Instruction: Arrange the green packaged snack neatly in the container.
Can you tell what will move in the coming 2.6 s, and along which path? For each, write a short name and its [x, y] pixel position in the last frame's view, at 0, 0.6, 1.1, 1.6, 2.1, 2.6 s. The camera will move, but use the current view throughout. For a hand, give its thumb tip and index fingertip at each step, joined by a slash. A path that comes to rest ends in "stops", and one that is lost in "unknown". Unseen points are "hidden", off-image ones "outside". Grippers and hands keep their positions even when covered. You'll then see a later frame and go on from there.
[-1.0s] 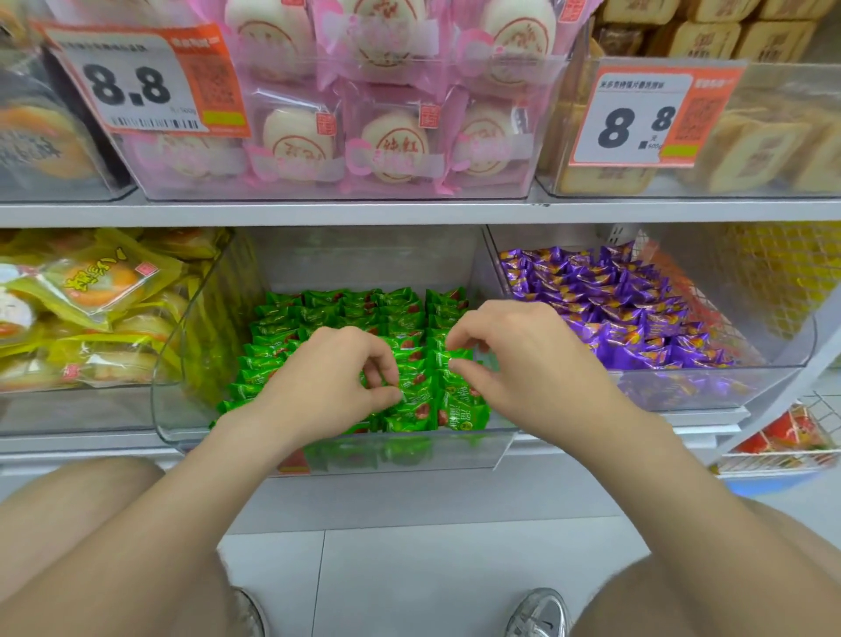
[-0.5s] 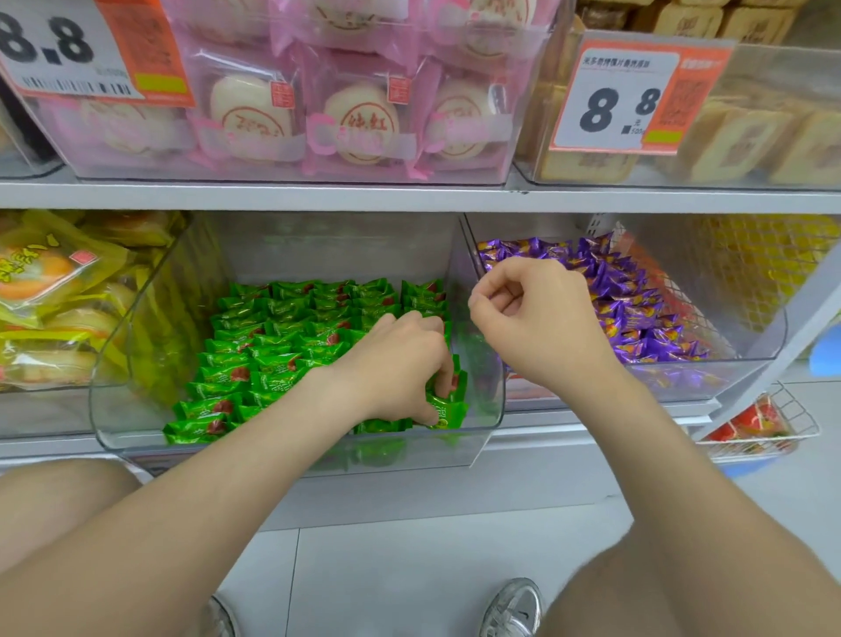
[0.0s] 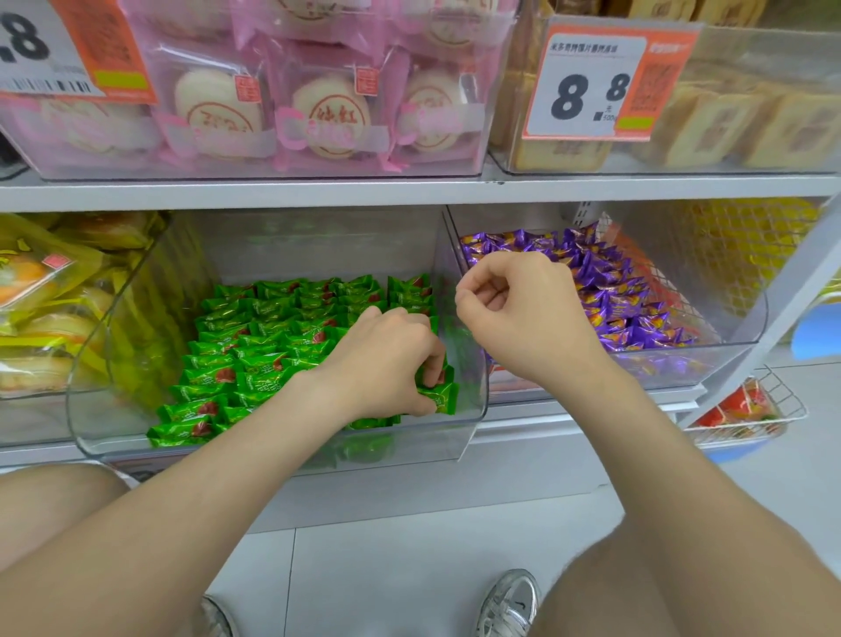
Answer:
clear plastic bin of green snacks: [292, 347] [292, 347] [287, 344] [302, 323] [294, 323] [294, 323]
green snack packet: [435, 397] hidden hidden hidden [412, 353] [412, 353]
left hand: [440, 402]/[427, 377] [347, 388]/[313, 402] [264, 431]/[249, 418] [280, 391]/[272, 382] [368, 372]/[351, 368] [369, 367]/[341, 371]
right hand: [469, 294]/[463, 302] [390, 391]/[392, 380] [384, 410]/[398, 400] [393, 385]/[399, 369] [447, 292]/[468, 272] [456, 308]/[452, 268]

